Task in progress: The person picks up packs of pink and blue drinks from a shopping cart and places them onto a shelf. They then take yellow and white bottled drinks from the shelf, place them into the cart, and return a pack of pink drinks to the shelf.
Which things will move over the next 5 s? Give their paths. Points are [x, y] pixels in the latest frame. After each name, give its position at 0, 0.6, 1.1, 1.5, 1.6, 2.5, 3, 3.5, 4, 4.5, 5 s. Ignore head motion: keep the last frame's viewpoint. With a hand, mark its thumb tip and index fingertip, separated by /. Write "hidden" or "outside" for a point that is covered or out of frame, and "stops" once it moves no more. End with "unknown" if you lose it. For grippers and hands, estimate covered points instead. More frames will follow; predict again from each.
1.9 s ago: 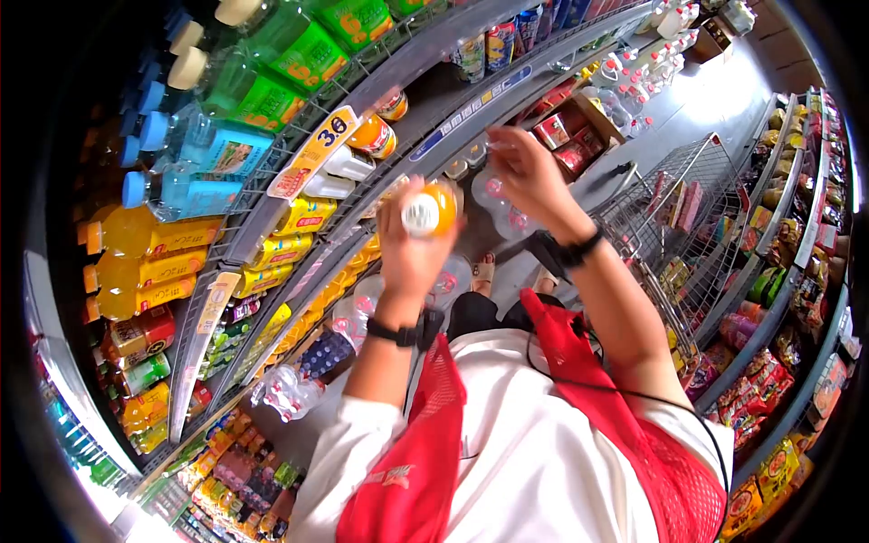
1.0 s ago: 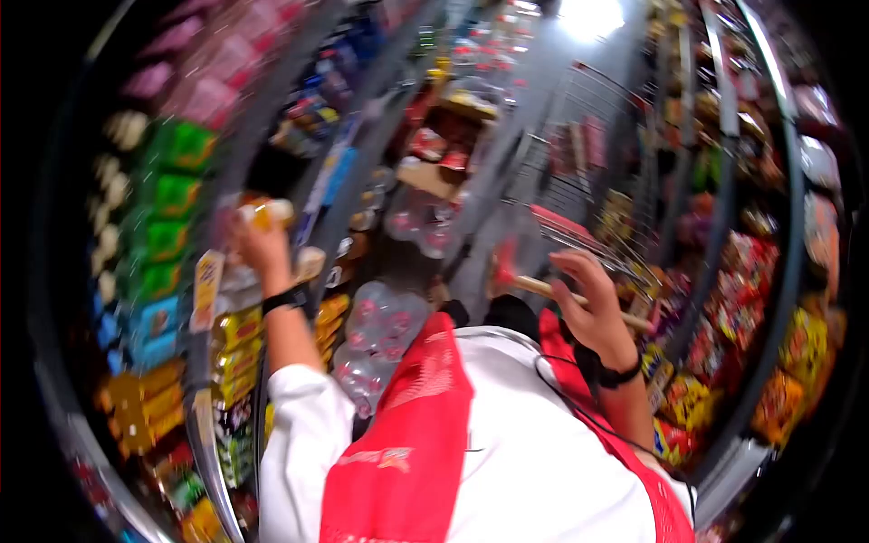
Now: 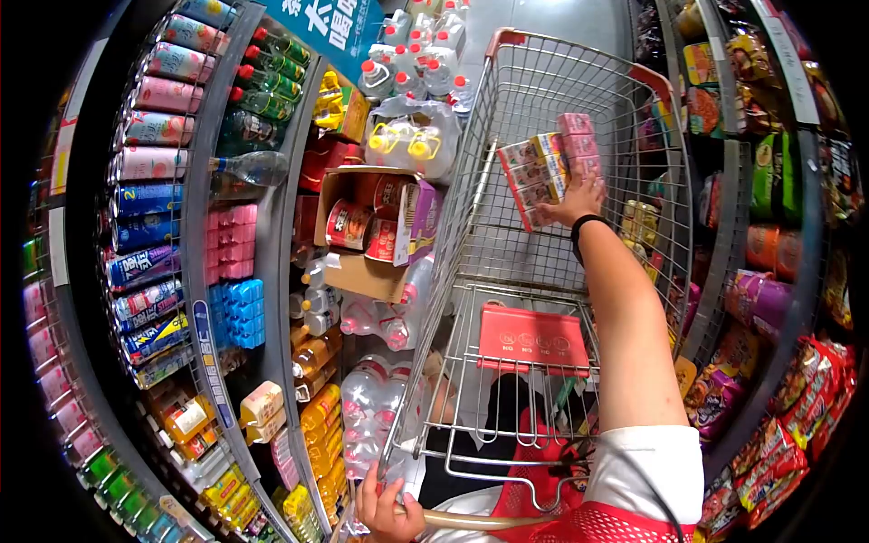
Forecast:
wire shopping cart with red trim: [550, 258] [523, 264] [503, 293] [528, 386] stops
pink and yellow drink carton packs: [570, 159] [574, 159] [529, 288] [457, 478] [423, 530] outside outside outside outside outside outside
left hand: [402, 495]/[393, 479] [393, 491]/[392, 482] [416, 498]/[403, 480] [406, 538]/[329, 462] outside/[300, 481] outside outside outside outside outside outside
right hand: [543, 210]/[578, 163] [574, 195]/[590, 182] [563, 327]/[571, 281] [515, 526]/[533, 485] outside/[495, 530] outside outside outside outside outside outside

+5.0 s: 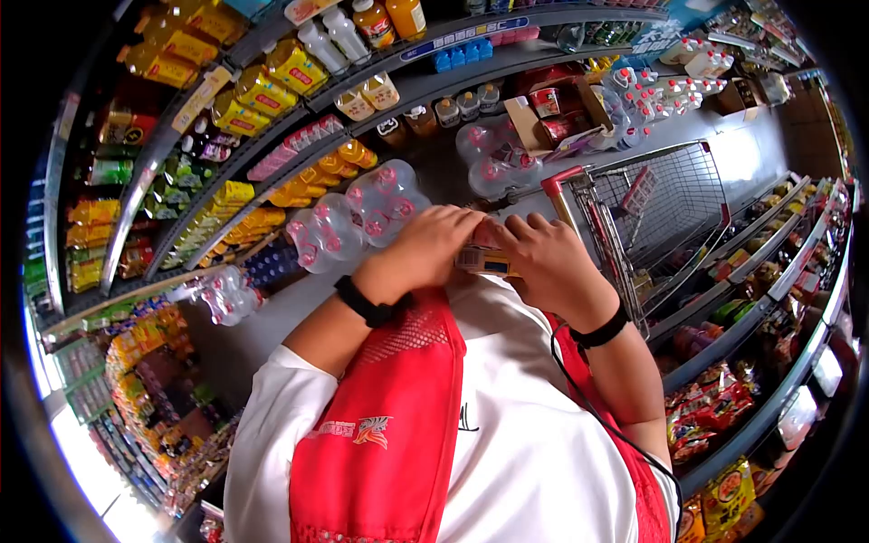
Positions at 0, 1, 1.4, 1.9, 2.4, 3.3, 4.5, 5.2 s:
wire shopping cart with red trim: [641, 224] [643, 179] [633, 188] [663, 176] [654, 169] [666, 134] [623, 172] [656, 165]
pink and yellow drink carton packs: [489, 252] [540, 47] [530, 39] [521, 41] stops
red drink carton pack: [638, 190] [638, 190] [638, 190] [638, 190] [644, 194] [685, 198] hidden hidden
left hand: [469, 262]/[481, 220] [538, 61]/[522, 42] [526, 52]/[525, 29] [586, 105]/[585, 113] [581, 186]/[595, 177] [647, 158]/[643, 147] [516, 28]/[508, 18] [554, 107]/[558, 103]
right hand: [517, 266]/[497, 222] [566, 246]/[596, 225] [570, 256]/[579, 252] [653, 231]/[663, 220] [634, 195]/[639, 197] [677, 205]/[688, 207] [549, 247]/[572, 232] [565, 216]/[575, 198]

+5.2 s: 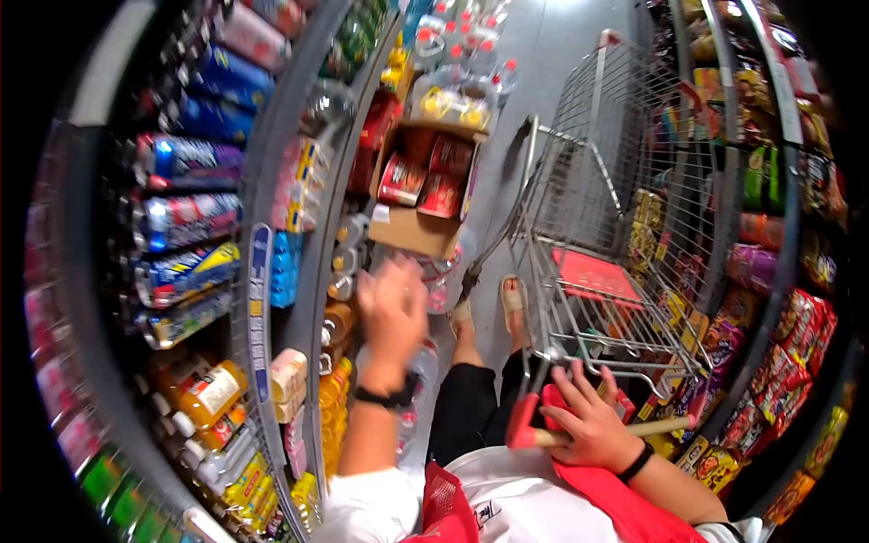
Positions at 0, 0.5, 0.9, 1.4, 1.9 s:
wire shopping cart with red trim: [611, 231] [725, 258] [726, 221] [707, 218] [688, 176]
left hand: [418, 289]/[415, 271] [628, 407]/[616, 367] [642, 357]/[637, 324] unknown
right hand: [554, 443]/[549, 413] [624, 423]/[635, 393] [665, 360]/[675, 355] [681, 288]/[691, 287] [681, 273]/[686, 257]

